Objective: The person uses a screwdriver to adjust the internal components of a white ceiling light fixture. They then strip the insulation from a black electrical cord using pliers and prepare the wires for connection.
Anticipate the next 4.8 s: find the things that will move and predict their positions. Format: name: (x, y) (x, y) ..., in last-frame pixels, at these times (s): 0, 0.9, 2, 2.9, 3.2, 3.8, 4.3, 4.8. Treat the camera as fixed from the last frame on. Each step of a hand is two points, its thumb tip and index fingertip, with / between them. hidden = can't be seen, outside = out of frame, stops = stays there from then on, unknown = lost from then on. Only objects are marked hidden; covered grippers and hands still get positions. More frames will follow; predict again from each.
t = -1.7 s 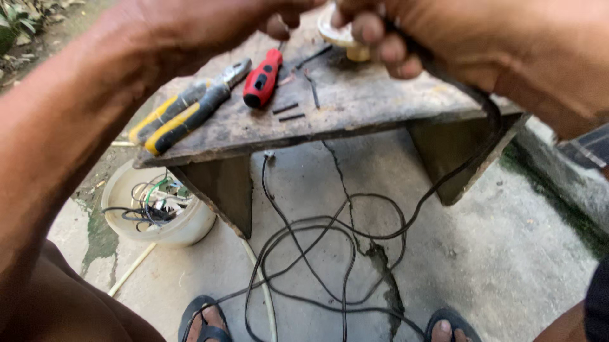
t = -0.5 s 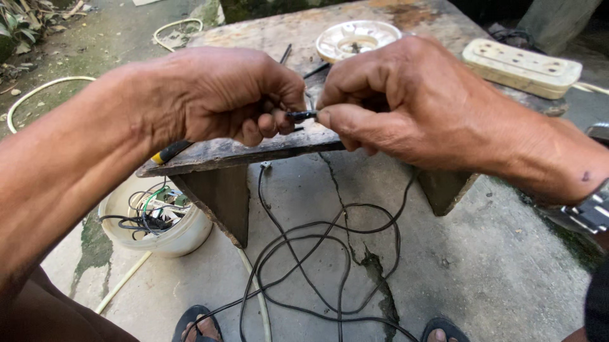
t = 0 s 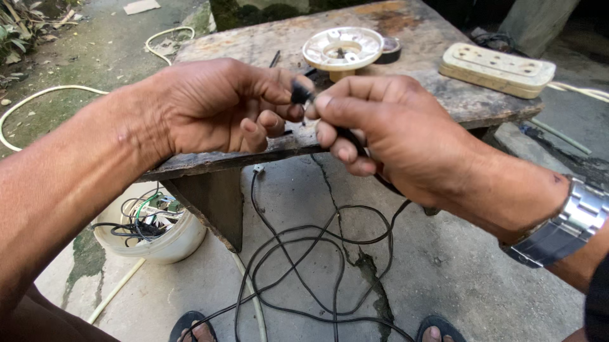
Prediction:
black electrical cord: (385, 182) (382, 189) (367, 204) (412, 165) (381, 179) (376, 227) (374, 244) (355, 209)
strip of black electrical tape: (301, 93) (315, 75) (269, 77) (298, 74) (292, 80) (312, 115) (255, 112) (262, 90)
left hand: (287, 94)/(290, 102) (312, 76)/(306, 96) (254, 92)/(232, 91) (275, 80)/(266, 70) (273, 75)/(279, 70) (296, 114)/(298, 123) (234, 113)/(236, 122) (238, 83)/(237, 77)
right hand: (326, 104)/(321, 119) (330, 78)/(321, 83) (303, 83)/(315, 92) (322, 79)/(325, 100) (315, 86)/(311, 101) (327, 125)/(325, 138) (279, 122)/(289, 133) (276, 100)/(293, 111)

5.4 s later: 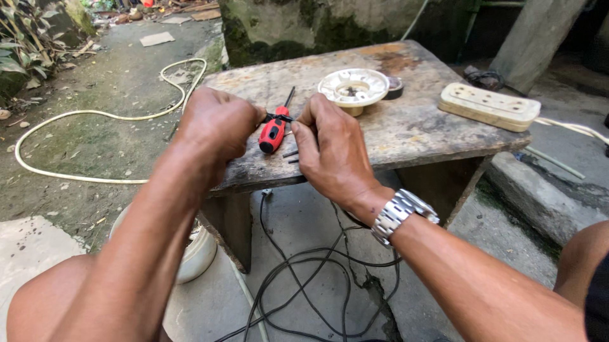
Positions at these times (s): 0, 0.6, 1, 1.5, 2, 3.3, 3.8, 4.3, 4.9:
black electrical cord: (354, 220) (365, 202) (342, 221) (358, 213) (299, 170) (319, 210) (312, 184) (311, 206) (328, 217)
strip of black electrical tape: (274, 117) (263, 105) (255, 86) (258, 88) (251, 79) (232, 106) (262, 40) (267, 88) (239, 96)
left hand: (259, 112)/(253, 127) (245, 96)/(245, 111) (244, 78)/(225, 88) (235, 78)/(234, 91) (227, 71)/(229, 83) (215, 80)/(216, 89) (234, 53)/(242, 31) (258, 90)/(258, 101) (216, 90)/(217, 100)
right hand: (296, 122)/(309, 127) (298, 110)/(304, 129) (296, 105)/(308, 120) (291, 107)/(285, 116) (279, 96)/(266, 107) (260, 120)/(271, 130) (280, 54)/(287, 69) (281, 90)/(288, 100) (285, 94)/(297, 104)

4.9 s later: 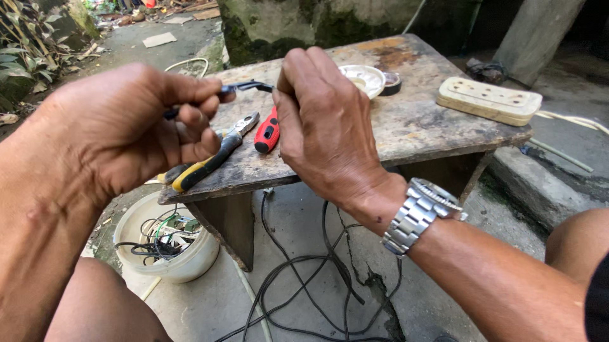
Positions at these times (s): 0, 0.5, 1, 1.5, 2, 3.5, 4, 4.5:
black electrical cord: (324, 217) (334, 215) (338, 207) (337, 202) (320, 187) (326, 188) (338, 198) (339, 194)
strip of black electrical tape: (233, 87) (240, 113) (232, 121) (234, 132) (225, 111) (249, 68) (231, 97) (249, 104)
left hand: (210, 82)/(211, 92) (225, 101)/(231, 108) (221, 128)/(216, 136) (221, 128)/(213, 139) (199, 107)/(199, 125) (239, 69)/(249, 76) (220, 87)/(217, 95) (234, 111)/(228, 104)
right hand: (281, 86)/(293, 97) (276, 115)/(284, 119) (280, 131)/(280, 138) (279, 137)/(272, 140) (263, 110)/(264, 114) (289, 47)/(292, 57) (291, 100)/(297, 103) (285, 109)/(286, 116)

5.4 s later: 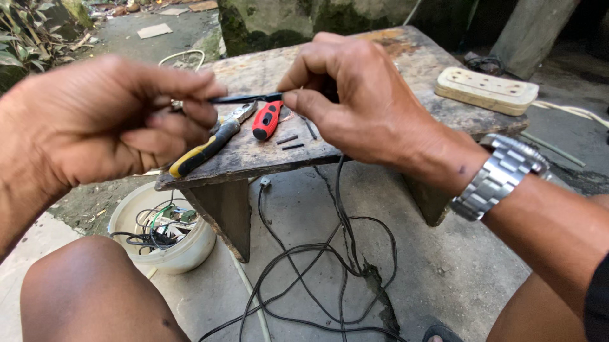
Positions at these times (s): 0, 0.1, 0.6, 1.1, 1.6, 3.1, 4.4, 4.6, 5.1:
black electrical cord: (338, 185) (339, 185) (333, 181) (305, 175) (328, 174) (351, 182) (339, 161) (337, 157) (339, 173)
strip of black electrical tape: (233, 99) (234, 105) (251, 93) (241, 81) (239, 108) (259, 83) (273, 78) (275, 78) (291, 33)
left hand: (208, 77)/(218, 100) (213, 97)/(223, 117) (240, 92)/(244, 107) (233, 86)/(235, 101) (232, 71)/(271, 94) (276, 89)/(271, 74) (256, 126)/(266, 141) (217, 53)/(227, 56) (284, 35)/(281, 45)
right hand: (289, 98)/(291, 98) (289, 96)/(289, 97) (276, 94)/(275, 96) (265, 71)/(266, 80) (289, 37)/(293, 42) (310, 81)/(316, 95) unknown

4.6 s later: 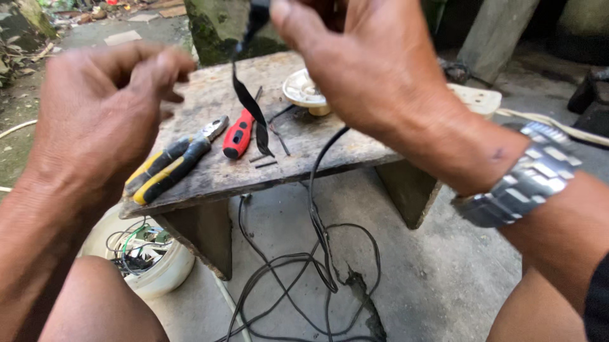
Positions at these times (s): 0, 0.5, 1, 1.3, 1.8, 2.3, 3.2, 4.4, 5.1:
black electrical cord: (313, 173) (317, 188) (324, 208) (353, 207) (319, 204) (320, 213) (313, 216) (311, 195) (321, 203)
strip of black electrical tape: (245, 95) (260, 49) (240, 132) (117, 60) (141, 100) (238, 103) (223, 120) hidden (174, 132)
left hand: (185, 70)/(198, 71) (253, 51)/(251, 61) (257, 89)/(257, 102) (116, 15)/(122, 32) (160, 54)/(165, 63) (236, 107)/(238, 111) (210, 114)/(214, 109) (269, 69)/(270, 75) (275, 94)/(283, 96)
right hand: (285, 11)/(295, 40) (278, 49)/(284, 60) (296, 84)/(300, 94) (314, 98)/(326, 106) (288, 99)/(293, 106) (287, 104)/(286, 108) (288, 112)/(282, 111) (291, 84)/(290, 87) (296, 98)/(296, 106)

